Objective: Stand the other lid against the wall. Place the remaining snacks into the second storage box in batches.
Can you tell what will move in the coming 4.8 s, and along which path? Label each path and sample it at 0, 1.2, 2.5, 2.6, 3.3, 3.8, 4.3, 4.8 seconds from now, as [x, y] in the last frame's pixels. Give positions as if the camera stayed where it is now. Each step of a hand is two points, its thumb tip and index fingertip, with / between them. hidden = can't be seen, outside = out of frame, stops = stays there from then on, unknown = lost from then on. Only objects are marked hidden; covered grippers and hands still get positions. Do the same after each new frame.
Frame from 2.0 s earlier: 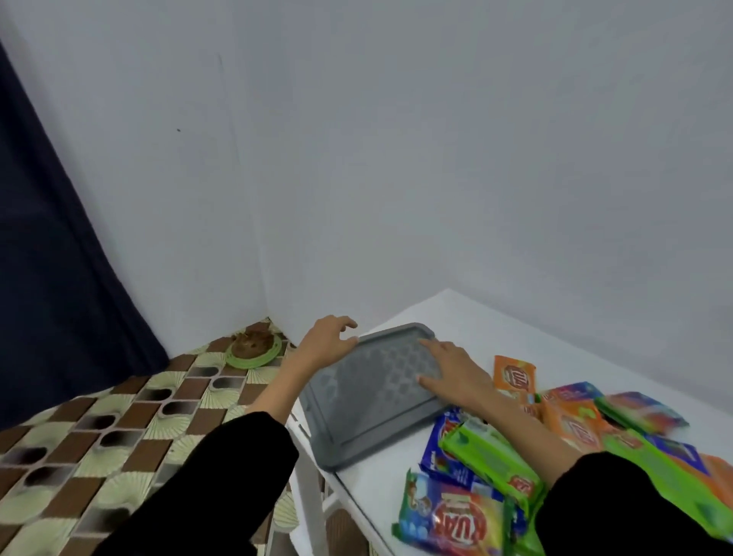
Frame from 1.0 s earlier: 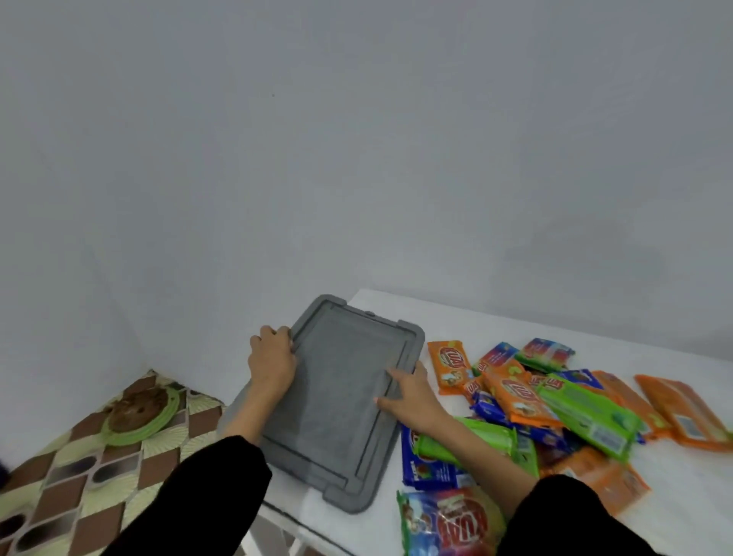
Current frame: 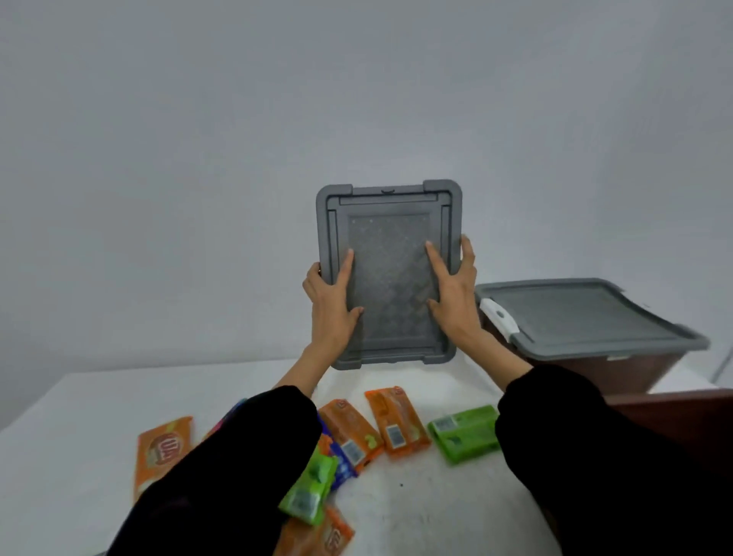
gray plastic lid: [389, 275] [397, 301] stops
orange snack pack: [208, 491] [208, 491] [215, 483] [248, 461] [688, 474] [630, 503] [633, 515] [629, 524]
green snack pack: [312, 484] [312, 484] [314, 472] [351, 444] outside [699, 508] [696, 510] hidden
left hand: [365, 305]/[346, 246] [203, 420]/[179, 384] [243, 501]/[209, 451] [271, 480]/[244, 420] [693, 500]/[671, 415] [614, 524]/[604, 453] [621, 527]/[601, 466] [415, 475]/[404, 445]
right hand: [437, 299]/[430, 241] [297, 384]/[287, 341] [325, 512]/[306, 419] [356, 482]/[342, 385] outside/[700, 405] [685, 481]/[641, 452] [695, 519]/[632, 460] [490, 461]/[453, 428]

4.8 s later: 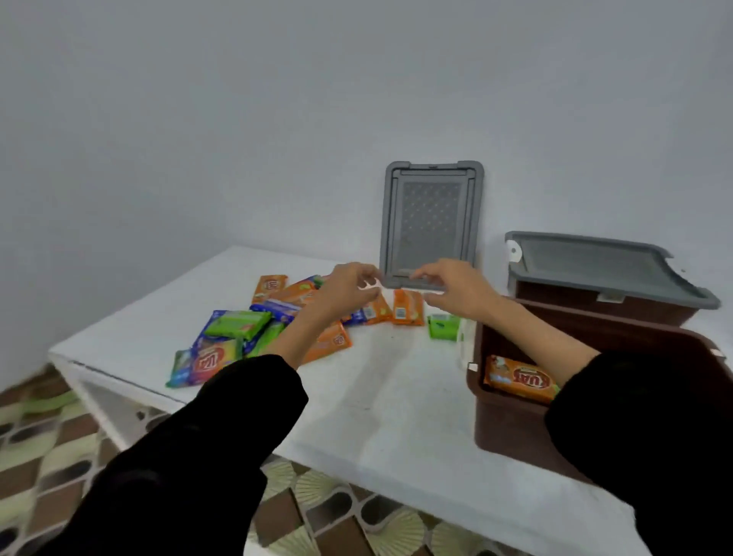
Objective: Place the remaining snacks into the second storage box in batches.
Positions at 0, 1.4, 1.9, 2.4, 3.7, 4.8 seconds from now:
rainbow snack pack: [204, 363] [389, 288] [549, 355] [555, 384] hidden [534, 385]
orange snack pack: [325, 342] [476, 288] [629, 375] [608, 395] hidden [611, 403]
green snack pack: [238, 324] [238, 324] [238, 324] [238, 324] [244, 327] [380, 273]
orange snack pack: [327, 302] [327, 302] [327, 302] [327, 302] [324, 301] [468, 259]
left hand: [379, 291]/[381, 281] [393, 314]/[404, 267] [538, 373]/[553, 330] [542, 400]/[549, 365] [260, 336]/[271, 296] [404, 298]/[420, 256]
right hand: [423, 295]/[411, 277] [478, 305]/[460, 258] [635, 397]/[605, 341] [619, 413]/[585, 362] [329, 307]/[322, 282] [468, 283]/[453, 236]

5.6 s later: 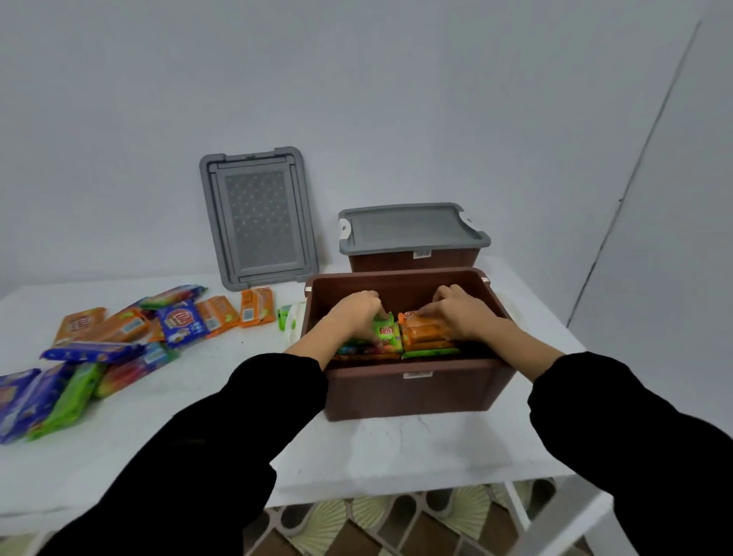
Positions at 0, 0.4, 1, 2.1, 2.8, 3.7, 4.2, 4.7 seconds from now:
blue snack pack: [181, 323] [181, 323] [181, 323] [190, 318] [226, 275] [195, 300] [142, 342] [143, 339]
orange snack pack: [258, 306] [258, 306] [258, 306] [258, 310] [283, 246] [244, 326] [255, 330] [265, 329]
left hand: [385, 344]/[388, 311] [382, 347]/[393, 317] [363, 293]/[366, 275] [211, 315]/[177, 300] [245, 285]/[243, 247] [227, 309]/[213, 274] [159, 342]/[148, 313] [161, 338]/[149, 308]
right hand: [435, 325]/[412, 304] [435, 336]/[404, 308] [380, 292]/[371, 273] [239, 314]/[246, 293] [285, 246]/[274, 219] [274, 281]/[278, 273] [232, 339]/[243, 310] [241, 337]/[250, 309]

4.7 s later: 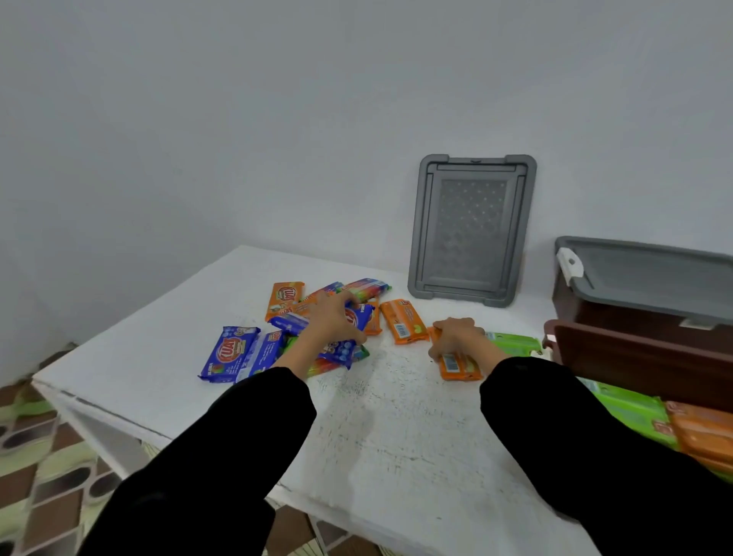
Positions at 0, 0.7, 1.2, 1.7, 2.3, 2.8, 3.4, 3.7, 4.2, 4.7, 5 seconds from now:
blue snack pack: [348, 331] [574, 312] [629, 413] [633, 409] [620, 404] stops
orange snack pack: [456, 354] [714, 336] outside [710, 426] stops
blue snack pack: [289, 323] [289, 323] [289, 323] [289, 323] [289, 323] [299, 328] [312, 334] [312, 334] [372, 302] [626, 356] [643, 384]
orange snack pack: [403, 321] [403, 321] [403, 321] [403, 321] [403, 321] [403, 321] [401, 319] [408, 333] [472, 296] outside outside
left hand: [366, 337]/[357, 302] [585, 335]/[605, 282] [608, 428]/[662, 403] [627, 425]/[674, 388] [568, 327]/[577, 307] [337, 333]/[337, 301] [324, 337]/[320, 323] [322, 339]/[326, 319] [383, 312]/[386, 282] [629, 373]/[647, 331] [642, 401]/[663, 365]
right hand: [432, 355]/[439, 325] [685, 344]/[651, 276] outside/[684, 391] [730, 451]/[679, 385] [619, 349]/[601, 308] [407, 320]/[399, 297] [406, 336]/[387, 307] [400, 335]/[390, 309] [453, 298]/[446, 261] outside/[689, 321] outside/[713, 362]

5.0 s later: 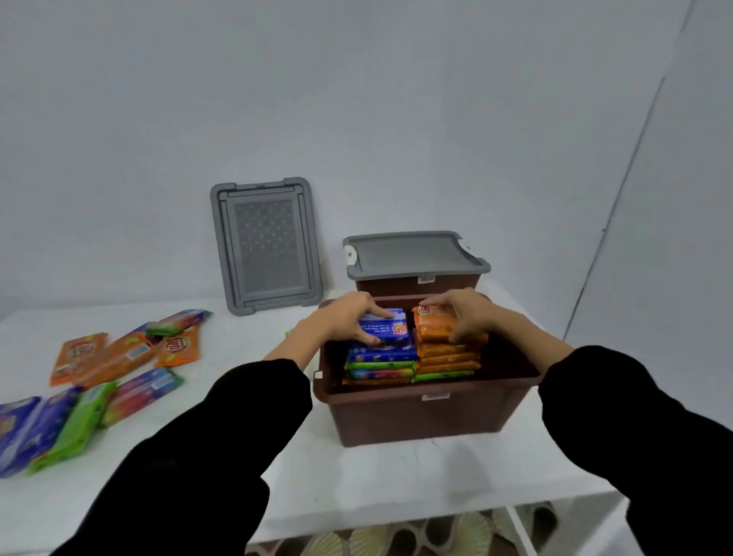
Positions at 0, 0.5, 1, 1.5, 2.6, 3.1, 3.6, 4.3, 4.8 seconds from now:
orange snack pack: [444, 323] [438, 335] [435, 334] hidden hidden [452, 342] stops
rainbow snack pack: [179, 322] [179, 322] [179, 322] hidden [189, 312] [250, 260] [387, 323] [395, 409] [399, 397]
green snack pack: [298, 337] [298, 337] [298, 337] [298, 337] [308, 330] [324, 261] [451, 329] [443, 403] [439, 398]
left hand: [382, 340]/[395, 311] [387, 355]/[403, 316] [384, 324]/[384, 299] [203, 326]/[206, 309] [194, 317]/[186, 301] [260, 269]/[255, 243] [401, 344]/[414, 312] [394, 422]/[418, 384] [397, 403]/[409, 380]
right hand: [448, 339]/[421, 301] [433, 347]/[418, 312] [408, 329]/[408, 307] [280, 313]/[271, 289] [291, 338]/[281, 324] [307, 256]/[306, 237] [430, 344]/[409, 320] [449, 412]/[408, 378] [442, 386]/[416, 378]

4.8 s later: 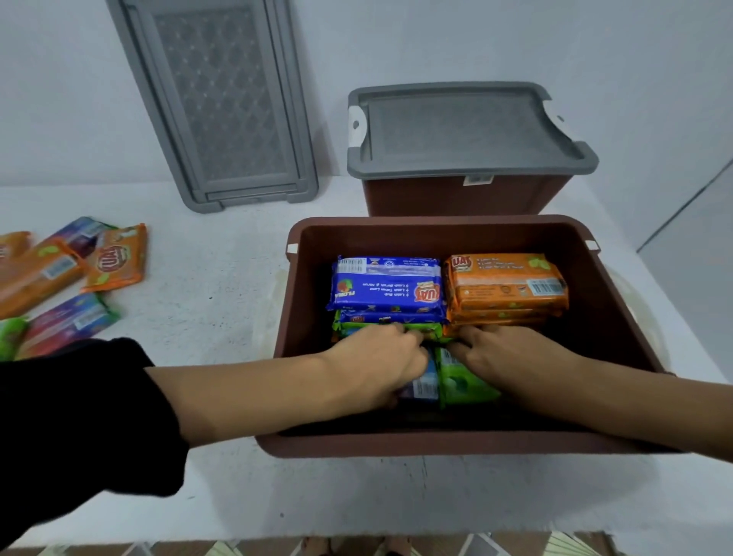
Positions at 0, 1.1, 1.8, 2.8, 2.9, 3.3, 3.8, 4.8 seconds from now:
rainbow snack pack: [410, 381] [385, 375] [385, 375] [385, 375] [385, 375] [385, 375] hidden hidden
blue snack pack: outside outside outside [49, 218] [116, 214] [381, 334] [413, 375] [341, 385]
orange snack pack: [116, 257] [116, 257] [136, 271] [208, 162] [268, 159] [511, 294] [489, 375] [408, 376]
left hand: [406, 383]/[428, 345] [3, 254]/[10, 232] outside [126, 214]/[134, 159] [195, 224]/[213, 162] [410, 363]/[464, 333] [408, 384]/[451, 339] outside
right hand: [477, 361]/[438, 339] [128, 227]/[114, 199] [92, 272]/[106, 267] [190, 180]/[148, 131] [252, 180]/[202, 121] [483, 342]/[430, 261] [480, 388]/[429, 332] [66, 234]/[27, 195]

